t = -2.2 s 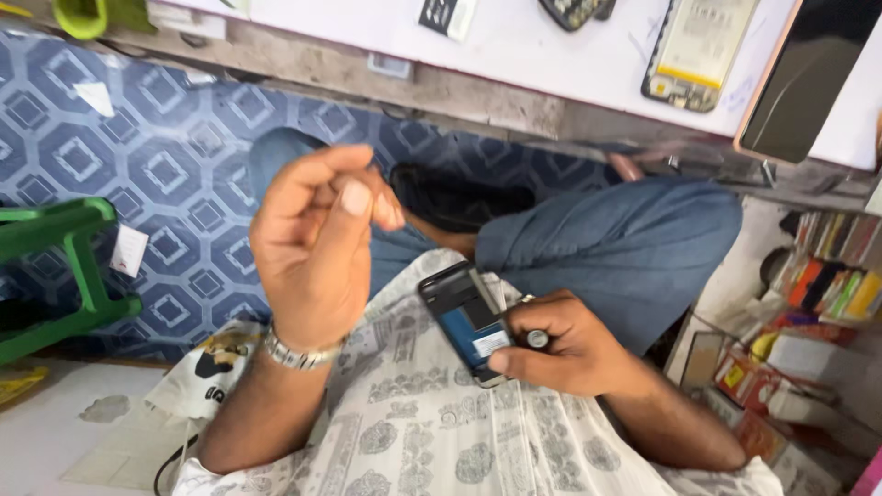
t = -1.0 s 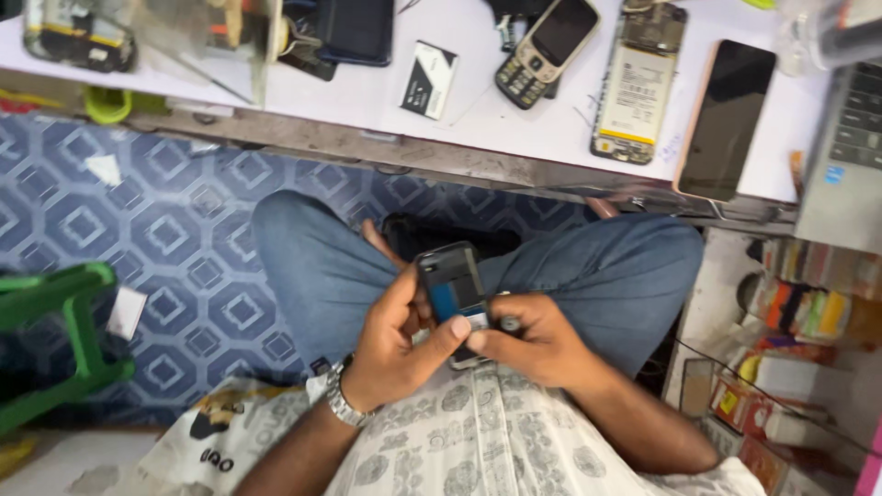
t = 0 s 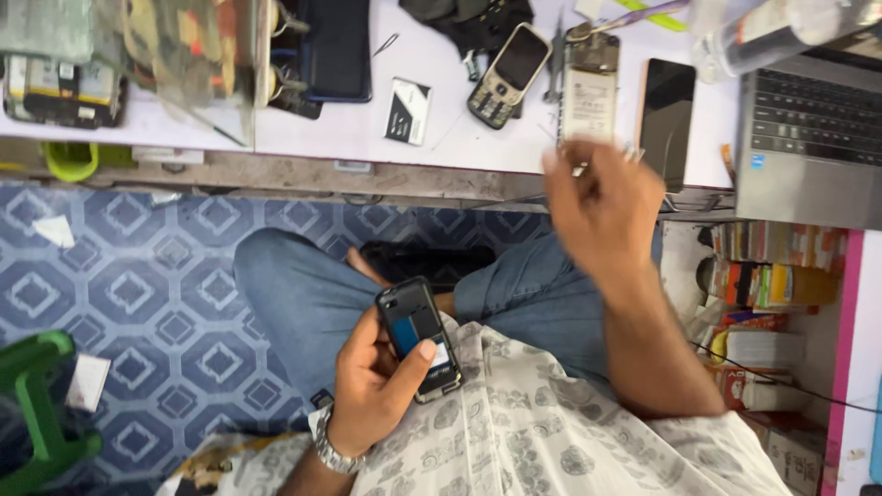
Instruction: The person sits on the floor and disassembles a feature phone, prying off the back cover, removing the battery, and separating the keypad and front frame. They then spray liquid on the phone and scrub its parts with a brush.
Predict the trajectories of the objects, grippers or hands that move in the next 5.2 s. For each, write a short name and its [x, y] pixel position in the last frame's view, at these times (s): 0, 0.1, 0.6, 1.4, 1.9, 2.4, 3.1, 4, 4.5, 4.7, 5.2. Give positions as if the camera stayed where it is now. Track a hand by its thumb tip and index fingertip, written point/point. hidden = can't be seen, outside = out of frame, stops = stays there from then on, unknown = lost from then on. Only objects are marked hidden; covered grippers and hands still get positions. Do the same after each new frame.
black feature phone: [418, 338] [430, 324] [522, 321] [523, 339] [535, 358] [528, 356] [511, 325] [508, 293] [506, 296] [507, 298] [504, 336]
left hand: [428, 344]/[419, 294] [442, 335]/[431, 284] [483, 310]/[495, 276] [482, 333]/[494, 300] [501, 349]/[500, 316] [497, 352]/[505, 323] [475, 318]/[486, 284] [497, 350]/[465, 245] [499, 379]/[460, 243] [498, 371]/[467, 236] [464, 328]/[474, 295]
right hand: [556, 164]/[567, 160] [510, 256]/[506, 243] [531, 307]/[509, 285] [532, 323]/[503, 285] [540, 333]/[485, 317] [538, 336]/[495, 286] [518, 306]/[499, 255] [515, 269]/[498, 219] [518, 269]/[499, 216] [518, 269]/[498, 218] [517, 316]/[490, 261]

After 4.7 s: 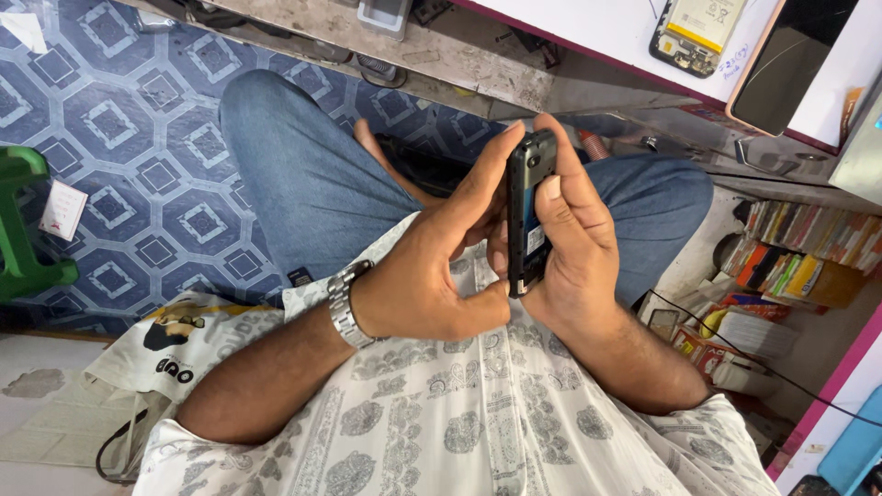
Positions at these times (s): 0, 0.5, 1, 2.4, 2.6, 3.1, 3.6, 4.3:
black feature phone: [531, 214] [516, 255] [531, 302] [541, 203] [525, 232] [512, 255] [496, 303] [514, 333]
left hand: [499, 291]/[506, 126] [473, 235]/[495, 200] [474, 315]/[522, 267] [491, 270]/[512, 237] [495, 263]/[508, 232] [481, 250]/[497, 193] [447, 293]/[482, 238] [461, 329]/[490, 305]
right hand: [553, 183]/[545, 118] [535, 238]/[520, 169] [534, 311]/[510, 189] [578, 161]/[571, 124] [555, 185]/[546, 152] [527, 224]/[519, 151] [490, 299]/[499, 190] [516, 324]/[523, 302]

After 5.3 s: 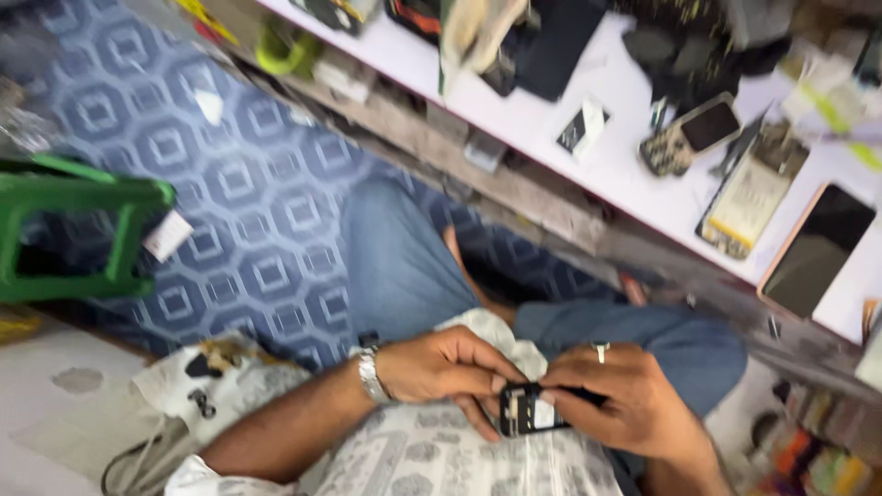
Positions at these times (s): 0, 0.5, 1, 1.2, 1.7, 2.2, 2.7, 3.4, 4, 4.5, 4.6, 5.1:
black feature phone: [544, 409] [546, 382] [589, 309] [600, 307] [597, 309] [595, 313] [597, 316] [590, 324] [581, 337] [571, 337] [569, 339] [564, 321]
left hand: [497, 384]/[527, 391] [515, 356]/[545, 364] [547, 329]/[567, 315] [548, 333]/[567, 325] [545, 340]/[572, 323] [544, 341]/[571, 326] [547, 345]/[573, 331] [544, 350]/[569, 333] [545, 345]/[560, 340] [546, 332]/[565, 298] [541, 334]/[563, 271] [532, 307]/[553, 269]
right hand: [548, 397]/[548, 383] [554, 371]/[552, 358] [599, 261]/[609, 230] [614, 263]/[624, 240] [613, 276]/[624, 253] [613, 277]/[624, 258] [616, 280]/[628, 262] [602, 289]/[614, 268] [595, 298]/[595, 276] [589, 300]/[584, 277] [588, 300]/[577, 275] [597, 290]/[540, 294]

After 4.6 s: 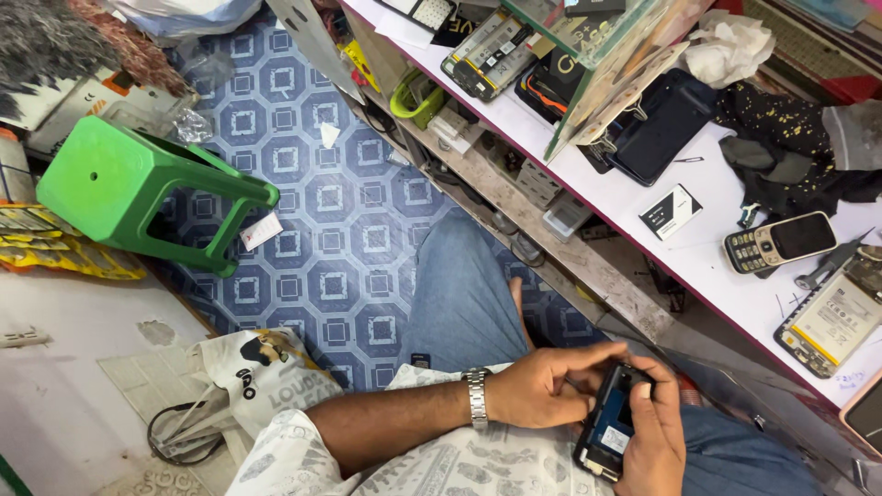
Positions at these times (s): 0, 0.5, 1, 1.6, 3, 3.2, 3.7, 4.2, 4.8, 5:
black feature phone: [615, 420] [612, 399] [612, 401] [591, 400] [588, 383] [565, 351] [565, 363] [563, 364] [517, 360] [492, 365]
black phone front frame: hidden hidden hidden hidden hidden [608, 353] [705, 362] [707, 384] [685, 374] [724, 363]
rubber phone keypad: hidden hidden hidden hidden hidden hidden [569, 405] [545, 405] [504, 394] [479, 397]
left hand: [586, 406]/[620, 348] [582, 375]/[611, 342] [614, 387]/[618, 357] [596, 384]/[614, 349] [577, 368]/[583, 309] [547, 305]/[603, 326] [532, 290]/[611, 326] [537, 284]/[624, 338] [502, 288]/[571, 333] [479, 296]/[541, 340]
right hand: [642, 384]/[634, 357] [653, 378]/[591, 366] [647, 382]/[604, 367] [619, 391]/[583, 370] [622, 387]/[576, 349] [564, 383]/[595, 342] [706, 416]/[672, 375] [747, 439]/[680, 411] [636, 422]/[653, 382] [665, 402]/[673, 387]

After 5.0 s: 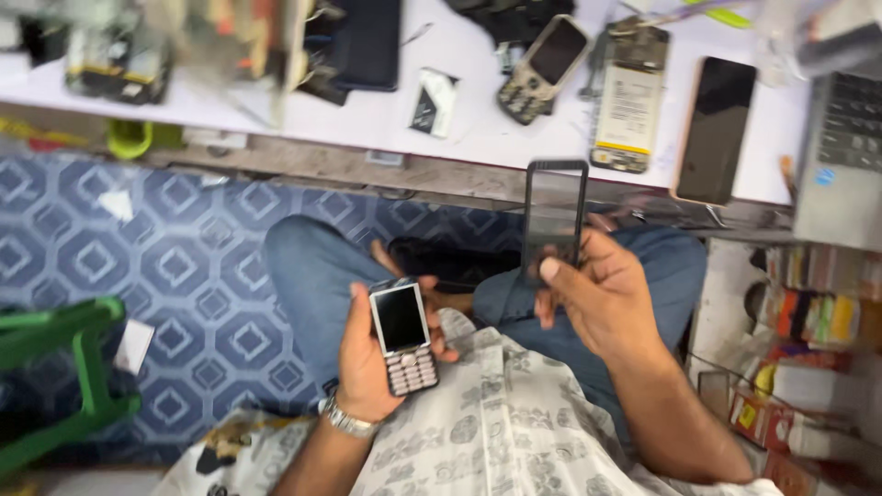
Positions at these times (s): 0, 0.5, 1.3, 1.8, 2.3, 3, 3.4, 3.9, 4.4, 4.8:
black feature phone: [404, 336] [405, 332] [478, 289] [482, 296] [458, 319] [480, 303] [485, 304] [475, 306] [461, 316] [425, 343]
black phone front frame: [553, 227] [658, 114] [639, 106] stops
rubber phone keypad: [411, 372] [414, 369] [478, 327] [482, 332] [474, 362] [495, 367] [549, 359] [593, 333] [592, 272] [611, 214]
left hand: [350, 285]/[432, 281] [351, 282]/[434, 281] [434, 238]/[500, 246] [436, 241]/[502, 249] [405, 264]/[486, 268] [431, 241]/[511, 252] [431, 242]/[518, 246] [415, 244]/[513, 255] [405, 260]/[495, 263] [379, 290]/[452, 293]
right hand: [555, 264]/[554, 245] [646, 148]/[672, 112] [510, 331]/[504, 301] [498, 340]/[504, 322] [489, 362]/[483, 343] [505, 379]/[501, 357] [561, 371]/[559, 353] [612, 348]/[603, 332] [606, 290]/[613, 272] [670, 167]/[677, 151]

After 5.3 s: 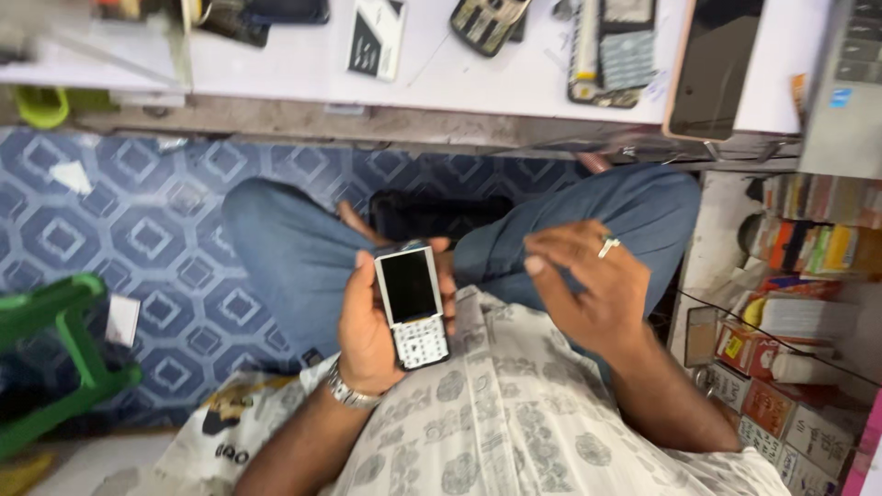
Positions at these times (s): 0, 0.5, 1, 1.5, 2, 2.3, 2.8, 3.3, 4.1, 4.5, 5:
black feature phone: [412, 303] [459, 353] [466, 353] [463, 349] [422, 353] [425, 341] [443, 308] [460, 295] [457, 294] [472, 304] [478, 322]
left hand: [356, 254]/[442, 243] [405, 307]/[486, 296] [410, 302]/[492, 302] [405, 298]/[483, 303] [371, 299]/[452, 296] [377, 286]/[456, 284] [385, 255]/[470, 257] [402, 241]/[485, 242] [363, 231]/[488, 239] [360, 241]/[506, 288] [374, 253]/[526, 261]
right hand: [536, 252]/[540, 244] [505, 331]/[515, 306] [505, 318]/[507, 296] [500, 319]/[498, 300] [559, 225]/[561, 218] [669, 105]/[672, 97] [576, 216]/[583, 200] [492, 275]/[497, 230] [495, 384]/[511, 389] [509, 392]/[533, 393] [559, 234]/[564, 185]

